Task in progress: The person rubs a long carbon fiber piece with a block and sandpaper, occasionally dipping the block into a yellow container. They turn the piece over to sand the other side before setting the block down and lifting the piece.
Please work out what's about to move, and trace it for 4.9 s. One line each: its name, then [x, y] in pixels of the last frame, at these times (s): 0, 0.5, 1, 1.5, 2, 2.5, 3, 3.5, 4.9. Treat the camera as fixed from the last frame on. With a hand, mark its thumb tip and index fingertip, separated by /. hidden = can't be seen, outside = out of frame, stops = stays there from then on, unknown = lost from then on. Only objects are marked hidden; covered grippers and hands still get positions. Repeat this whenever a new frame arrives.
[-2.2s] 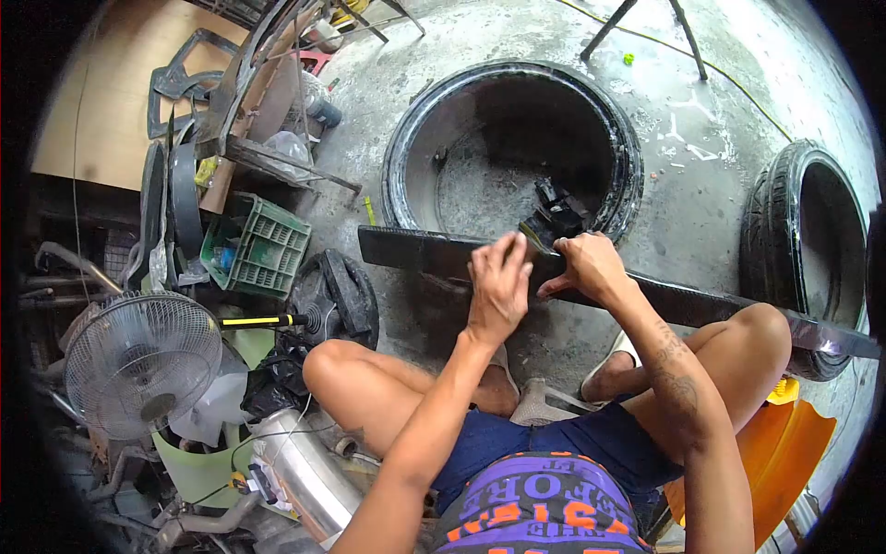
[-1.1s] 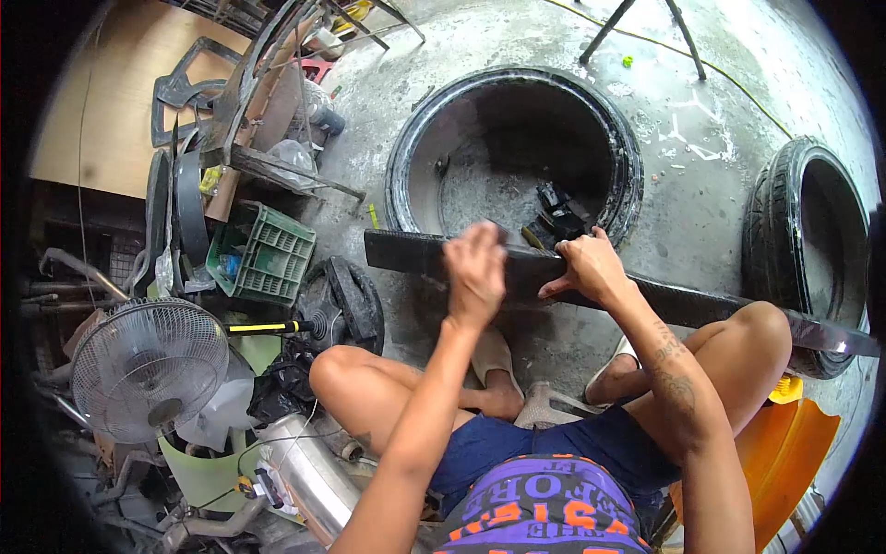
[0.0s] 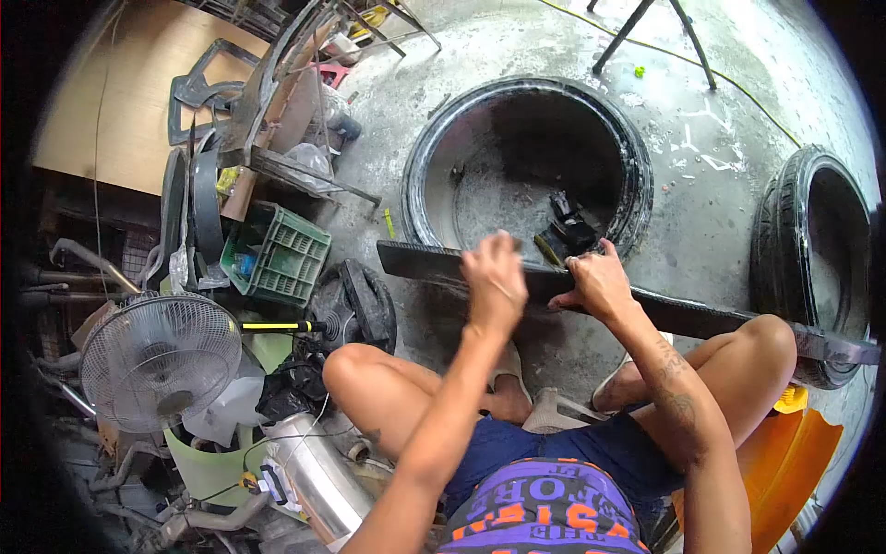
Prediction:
long carbon fiber strip: [645, 307] [644, 304] [625, 280] [639, 282] [626, 275] [619, 277] [631, 285] [638, 283] [661, 289]
brown sanding block: [498, 252] [468, 270] [481, 258] [481, 252] [478, 249] [478, 248] [523, 262] [507, 239] [468, 245]
black sandpaper sheet: [511, 247] [472, 264] [485, 253] [485, 248] [482, 244] [482, 245] [533, 263] [516, 238] [476, 244]
left hand: [516, 257]/[510, 234] [476, 277]/[456, 256] [487, 264]/[472, 245] [488, 260]/[475, 240] [484, 254]/[471, 236] [484, 254]/[470, 236] [530, 274]/[530, 248] [515, 243]/[510, 224] [475, 250]/[467, 232]
right hand: [554, 305]/[574, 273] [554, 307]/[572, 266] [525, 291]/[526, 235] [544, 355]/[535, 300] [518, 304]/[525, 246] [534, 312]/[538, 255] [557, 289]/[567, 242] [554, 288]/[569, 243] [540, 318]/[549, 255]

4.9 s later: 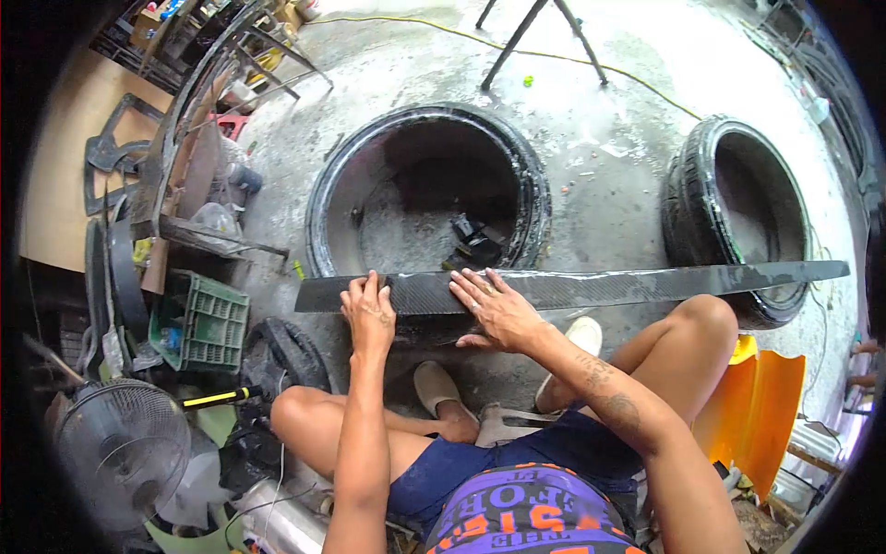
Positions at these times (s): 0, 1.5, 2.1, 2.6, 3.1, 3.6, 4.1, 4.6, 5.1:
long carbon fiber strip: [574, 289] [586, 289] stops
brown sanding block: [377, 287] [513, 285] [525, 287] [511, 271] [511, 267] [526, 285] [511, 267] [510, 266] [525, 291]
black sandpaper sheet: [383, 284] [525, 286] [535, 289] [521, 272] [522, 268] [536, 287] [520, 267] [521, 267] [536, 293]
left hand: [384, 290]/[373, 274] [520, 302]/[518, 275] [529, 302]/[529, 278] [516, 281]/[515, 262] [517, 279]/[518, 259] [525, 297]/[528, 276] [517, 278]/[519, 257] [517, 279]/[519, 258] [530, 305]/[528, 282]
right hand: [460, 343]/[456, 282] [552, 280]/[536, 291] [559, 275]/[545, 285] [552, 279]/[540, 286] [554, 276]/[542, 284] [560, 274]/[549, 280] [555, 275]/[544, 280] [560, 276]/[543, 280] [553, 271]/[544, 282]

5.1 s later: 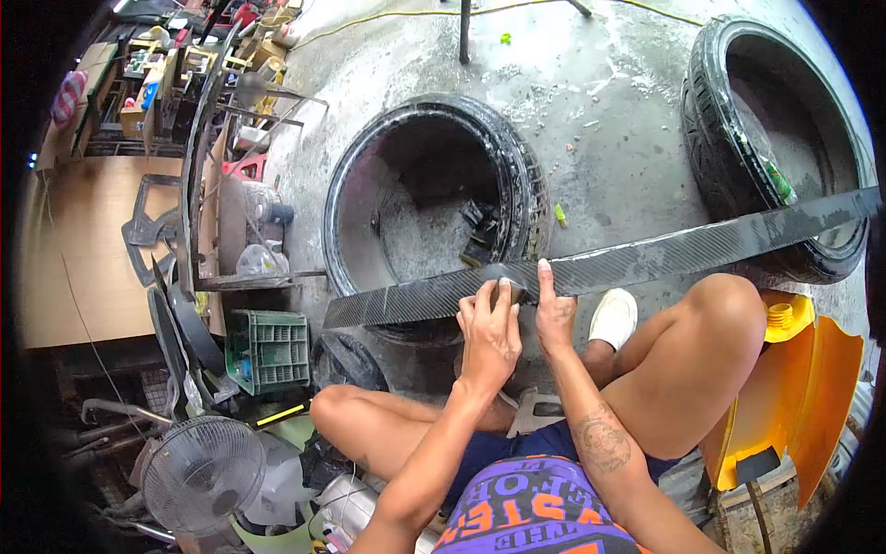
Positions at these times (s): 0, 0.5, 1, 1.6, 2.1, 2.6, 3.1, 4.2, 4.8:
long carbon fiber strip: [592, 270] [592, 267] [594, 268] [595, 267] [599, 266] [605, 264] [615, 245] [648, 189] [648, 189]
brown sanding block: [504, 292] [478, 268] [496, 276] [500, 282] [483, 261] [482, 259] [397, 337] [396, 367] [319, 469]
black sandpaper sheet: [516, 292] [491, 265] [512, 273] [515, 282] [496, 258] [497, 253] [403, 343] [393, 314] [297, 435]
left hand: [512, 306]/[506, 282] [488, 276]/[483, 255] [506, 290]/[503, 265] [505, 292]/[503, 270] [498, 273]/[492, 252] [499, 266]/[494, 247] [381, 326]/[382, 309] [358, 353]/[381, 330] [297, 452]/[287, 430]
right hand: [542, 260]/[542, 269] [541, 263]/[537, 270] [545, 266]/[539, 269] [546, 264]/[541, 266] [536, 268]/[537, 275] [545, 269]/[541, 270] [545, 266]/[526, 284] [413, 340]/[424, 336] [308, 450]/[316, 422]

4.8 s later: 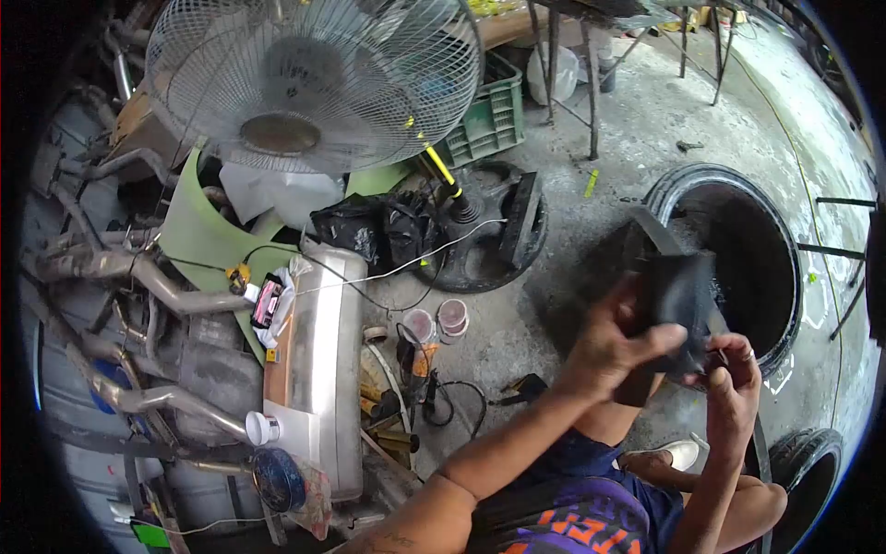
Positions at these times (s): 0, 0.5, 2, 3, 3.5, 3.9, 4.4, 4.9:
brown sanding block: [642, 363] [415, 452] hidden hidden hidden hidden hidden hidden
black sandpaper sheet: [678, 312] [411, 433] hidden hidden hidden hidden hidden hidden
left hand: [674, 331]/[662, 284] [428, 438]/[411, 428] [532, 398]/[523, 372] [775, 363]/[802, 297] outside unknown
right hand: [719, 365]/[717, 342] [786, 386]/[778, 382] [787, 425]/[782, 423] outside outside unknown

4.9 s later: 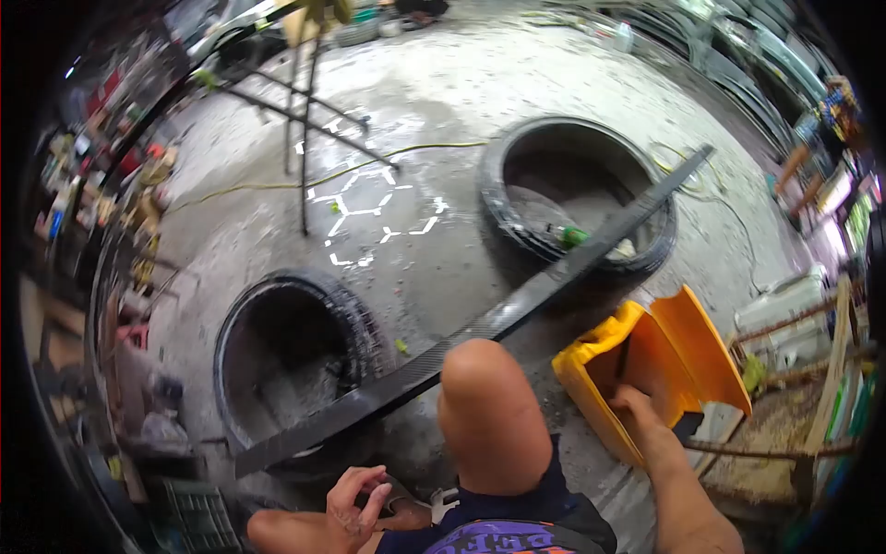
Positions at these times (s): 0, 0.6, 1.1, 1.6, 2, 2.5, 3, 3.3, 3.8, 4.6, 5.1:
gray sanding block: hidden [635, 392] [654, 378] [658, 377] [661, 376] [413, 313] [332, 421] [325, 427] [343, 413] [342, 417] [326, 411]
yellow-backed black sandpaper: [644, 398] [641, 411] [634, 388] [639, 378] [642, 367] [360, 270] [276, 414] [291, 409] [299, 427] [296, 434] [282, 399]
left hand: [385, 488]/[378, 469] [355, 481]/[351, 466] [357, 479]/[355, 464] [371, 477]/[367, 464] [351, 465]/[348, 449] [304, 435]/[297, 417] [269, 427]/[270, 425] [291, 424]/[287, 426] [269, 420]/[278, 428] [259, 426]/[274, 435] [285, 427]/[272, 422]
right hand: [602, 401]/[603, 390] [626, 387]/[637, 378] [649, 373]/[662, 370] [619, 402]/[625, 394] [657, 360]/[652, 352] [372, 277]/[376, 272] [292, 413]/[307, 399] [287, 406]/[298, 408] [311, 399]/[316, 399] [312, 405]/[316, 407] [289, 380]/[298, 391]

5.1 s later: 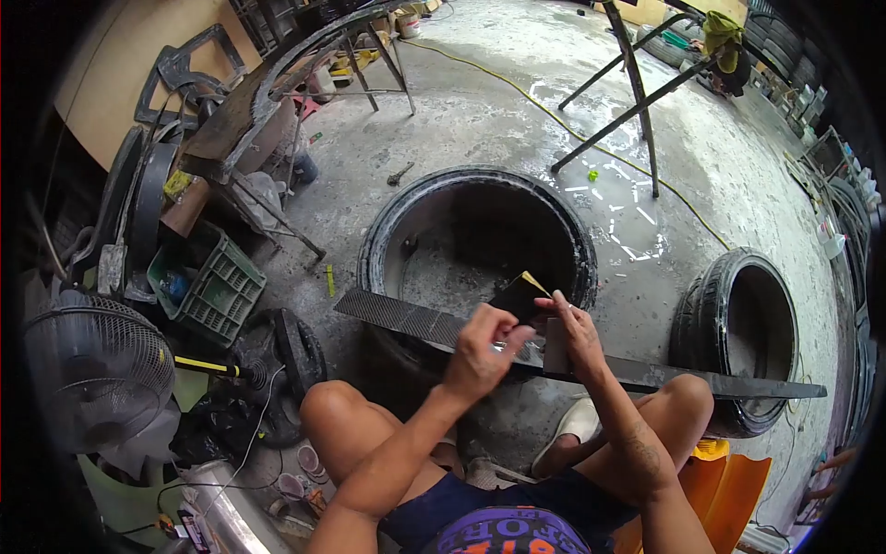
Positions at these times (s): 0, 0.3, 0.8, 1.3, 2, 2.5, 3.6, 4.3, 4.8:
gray sanding block: [556, 346] [544, 339] [468, 323] [494, 347] [489, 346] [482, 348] [480, 357] hidden hidden
yellow-backed black sandpaper: [518, 301] [508, 292] [552, 292] [526, 333] [489, 318] [495, 322] [507, 343] [524, 335] [526, 316]
left hand: [527, 335]/[509, 316] [547, 354]/[529, 310] [459, 310]/[474, 307] [496, 321]/[503, 301] [486, 312]/[489, 308] [472, 307]/[498, 301] [484, 306]/[513, 308] [493, 297]/[519, 326] [510, 300]/[525, 303]
right hand: [558, 296]/[534, 306] [568, 287]/[529, 294] [573, 291]/[579, 275] [536, 316]/[534, 304] [514, 349]/[505, 325] [521, 337]/[518, 328] [521, 347]/[512, 309] [545, 323]/[540, 290] [547, 311]/[548, 288]

